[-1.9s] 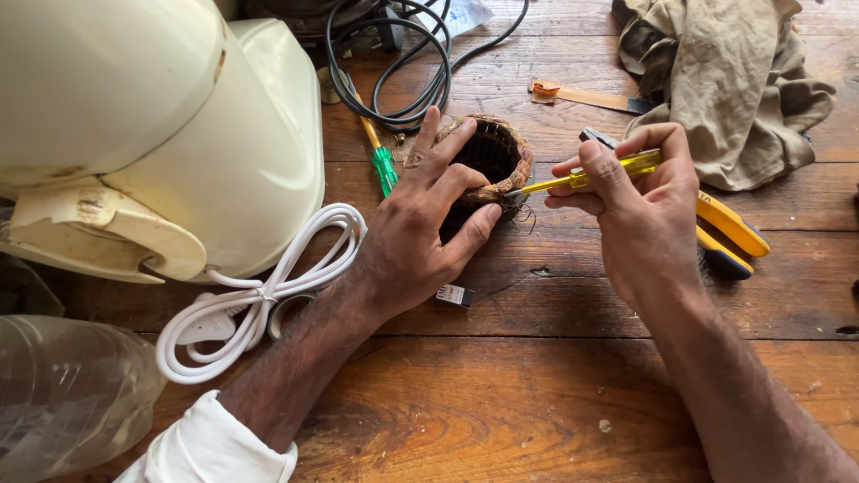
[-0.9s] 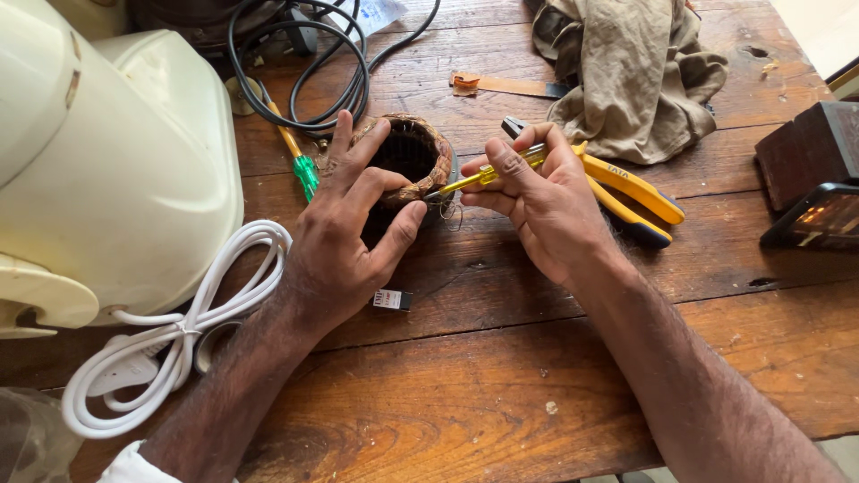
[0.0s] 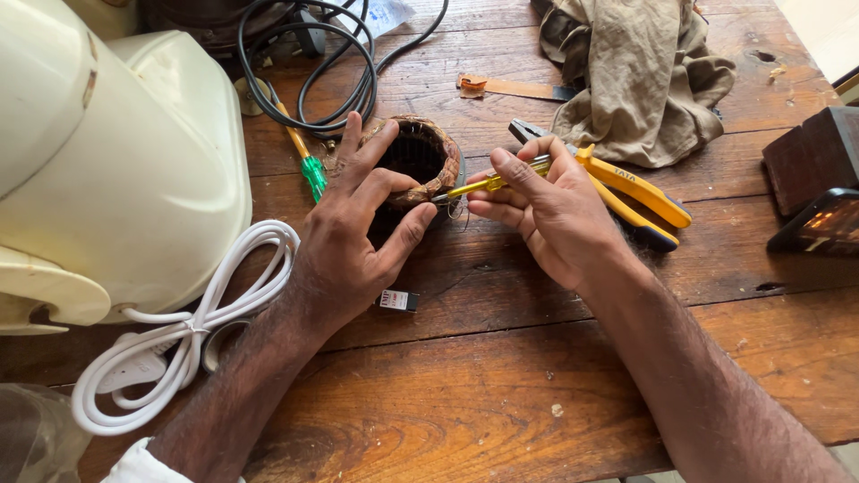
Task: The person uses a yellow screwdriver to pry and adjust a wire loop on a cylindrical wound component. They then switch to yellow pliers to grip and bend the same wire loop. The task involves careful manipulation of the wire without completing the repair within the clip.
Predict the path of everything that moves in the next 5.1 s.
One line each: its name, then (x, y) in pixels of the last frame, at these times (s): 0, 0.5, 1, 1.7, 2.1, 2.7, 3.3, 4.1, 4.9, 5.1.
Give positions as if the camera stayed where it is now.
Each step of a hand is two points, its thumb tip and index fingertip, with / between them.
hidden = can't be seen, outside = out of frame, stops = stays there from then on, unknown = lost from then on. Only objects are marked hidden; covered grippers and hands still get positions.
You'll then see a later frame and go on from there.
yellow screwdriver: (498, 181) (506, 171) (522, 158) (527, 158) (523, 161) (520, 162) (520, 163) (522, 164) (514, 162) (511, 161)
left hand: (428, 215)/(411, 194) (431, 215)/(414, 190) (430, 216)/(408, 196) (427, 212)/(384, 213) (436, 224)/(402, 214) (428, 222)/(403, 218) (426, 225)/(400, 218) (416, 213)/(379, 214) (418, 218)/(396, 215) (419, 222)/(403, 222)
right hand: (507, 152)/(519, 157) (519, 135)/(535, 131) (527, 130)/(559, 114) (537, 129)/(566, 115) (534, 134)/(560, 118) (532, 135)/(558, 115) (531, 135)/(557, 117) (532, 136)/(559, 118) (525, 136)/(551, 117) (522, 134)/(548, 115)

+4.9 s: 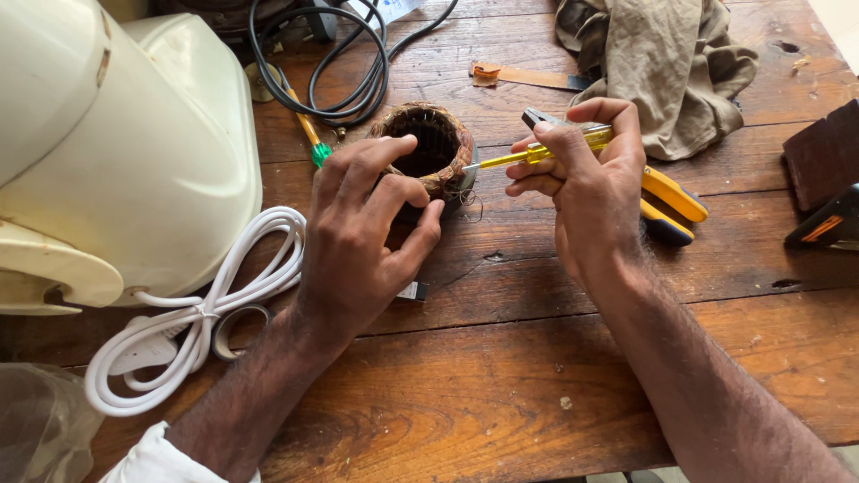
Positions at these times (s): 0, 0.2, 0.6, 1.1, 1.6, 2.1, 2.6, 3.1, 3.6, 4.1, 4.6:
yellow screwdriver: (537, 153) (534, 152) (535, 154) (535, 154) (537, 154) (540, 154) (540, 172) (530, 172) (528, 169) (515, 172) (505, 173)
left hand: (437, 209)/(414, 205) (438, 213)/(421, 212) (449, 229)/(428, 221) (444, 222)/(425, 216) (432, 201)/(412, 202) (445, 209)/(423, 190) (439, 199)/(428, 171) (437, 203)/(419, 171) (434, 208)/(419, 177) (448, 209)/(431, 176) (440, 203)/(423, 172)
right hand: (550, 125)/(577, 106) (548, 123)/(575, 104) (547, 126)/(575, 108) (546, 124)/(574, 105) (551, 123)/(576, 106) (553, 124)/(579, 106) (523, 143)/(562, 134) (526, 140)/(561, 129) (521, 140)/(557, 138) (527, 144)/(550, 137) (518, 147)/(538, 146)

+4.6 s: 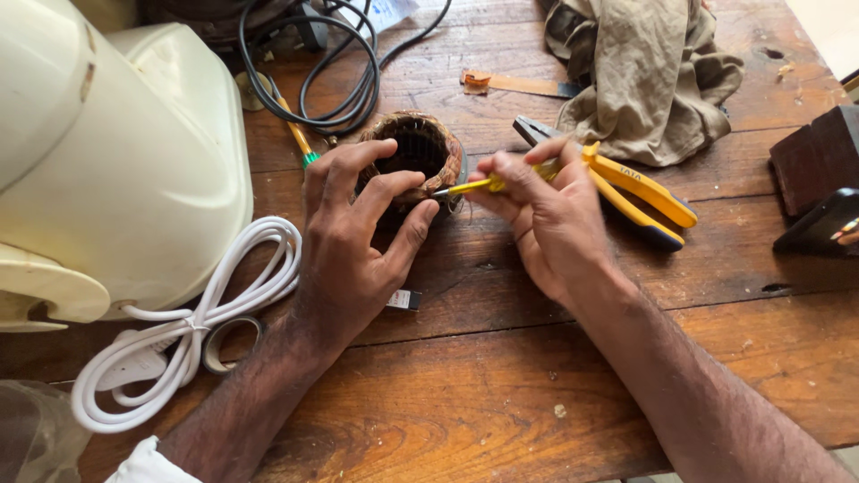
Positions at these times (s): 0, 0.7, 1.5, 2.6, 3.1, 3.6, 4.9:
yellow screwdriver: (499, 181) (476, 186) (454, 194) (451, 207) (452, 181) (441, 198) (463, 191)
cylindrical wire-wound stator: (416, 160) (377, 171) (355, 180) (354, 177) (339, 169) (347, 167) (380, 158)
left hand: (433, 212)/(416, 181) (400, 218)/(380, 193) (379, 232)/(363, 200) (377, 226)/(357, 197) (365, 225)/(328, 171) (384, 225)/(334, 161) (408, 213)/(362, 146)
right hand: (511, 155)/(532, 154) (461, 192)/(477, 182) (433, 204)/(462, 184) (425, 212)/(460, 207) (428, 175)/(472, 173) (417, 203)/(459, 195) (437, 188)/(476, 187)

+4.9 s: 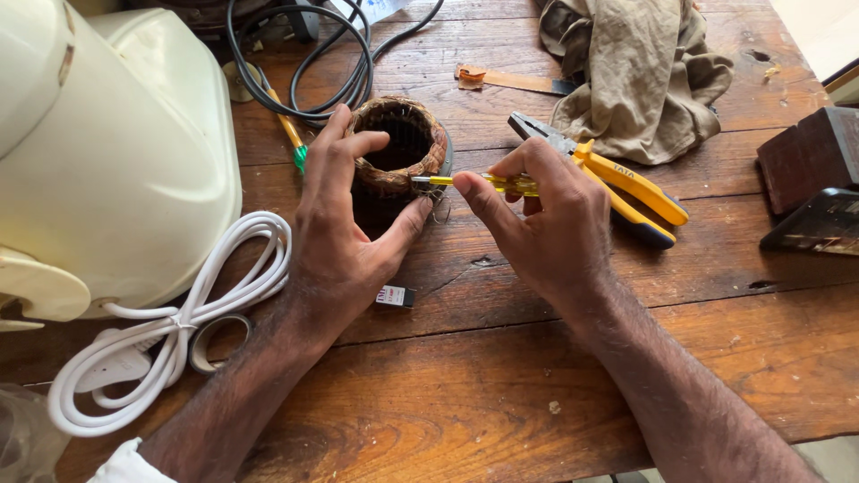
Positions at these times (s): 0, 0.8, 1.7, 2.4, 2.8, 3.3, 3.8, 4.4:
cylindrical wire-wound stator: (400, 148) (405, 150) (392, 148) (393, 145) (392, 152) (383, 154) stops
left hand: (428, 207)/(383, 135) (432, 201)/(386, 140) (418, 200)/(381, 141) (420, 201)/(403, 169) (419, 213)/(408, 183) (408, 205)/(408, 200) (393, 185)/(398, 183) (417, 209)/(417, 200)
right hand: (460, 180)/(499, 180) (469, 191)/(482, 198) (450, 184)/(467, 189) (454, 182)/(474, 183) (483, 161)/(499, 181) (473, 157)/(489, 175) (473, 158)/(490, 176) (476, 162)/(493, 181)

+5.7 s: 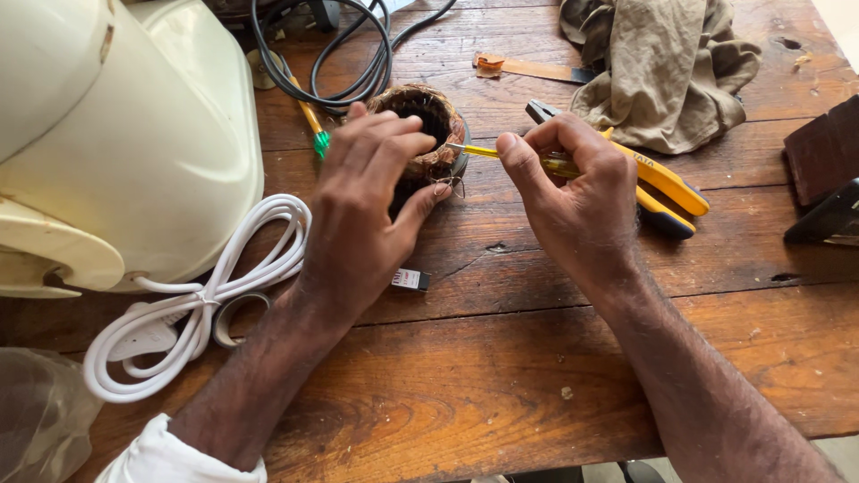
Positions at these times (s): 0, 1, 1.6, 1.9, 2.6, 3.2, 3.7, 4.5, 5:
yellow screwdriver: (518, 158) (512, 159) (520, 161) (528, 141) (531, 165) (515, 199) stops
yellow-handled pliers: (639, 173) (639, 173) (639, 173) (639, 173) (639, 173) (639, 173) (639, 173) (593, 167) (580, 162)
left hand: (447, 192)/(429, 144) (425, 180)/(427, 144) (442, 189)/(431, 146) (434, 181)/(421, 145) (434, 184)/(421, 149) (436, 191)/(422, 153) (432, 182)/(420, 146) (437, 193)/(424, 157) (430, 188)/(420, 152)
right hand: (505, 140)/(520, 159) (499, 141)/(516, 159) (510, 145)/(523, 162) (521, 115)/(539, 133) (504, 160)/(530, 162) (504, 165)/(529, 167) (532, 159)/(564, 124) (560, 187)/(614, 166) (552, 184)/(600, 169)

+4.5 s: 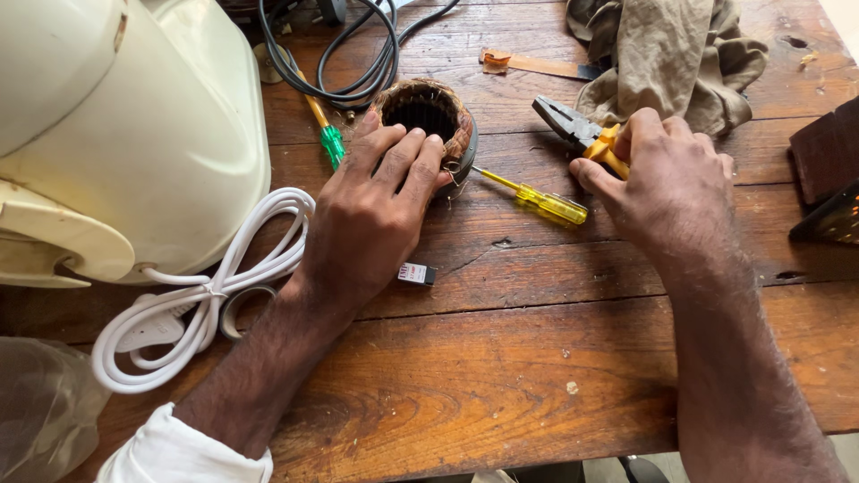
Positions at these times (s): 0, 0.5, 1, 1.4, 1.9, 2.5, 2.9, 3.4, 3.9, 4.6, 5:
yellow-handled pliers: (611, 149) (598, 144) (588, 130) (530, 117) (534, 104) (531, 97) (545, 109) (493, 144) (480, 155) (492, 159) (489, 156)
cylindrical wire-wound stator: (424, 130) (419, 125) (419, 125) (410, 124) (408, 113) (403, 118) (392, 120) (379, 120) stops
left hand: (450, 177)/(438, 140) (444, 172)/(434, 135) (450, 168)/(437, 137) (443, 171)/(423, 141) (419, 166)/(424, 134) (428, 176)/(407, 125) (413, 185)/(387, 138) (387, 179)/(370, 129) (386, 179)/(371, 125) (412, 183)/(411, 174) (402, 183)/(404, 177)
right hand: (572, 176)/(627, 154) (564, 171)/(613, 157) (572, 131)/(604, 118) (557, 98)/(536, 123) (539, 116)/(534, 114) (550, 140)/(557, 113) (574, 129)/(594, 132) (524, 145)/(525, 136) (513, 157)/(504, 134) (513, 160)/(507, 144) (511, 156)/(508, 143)

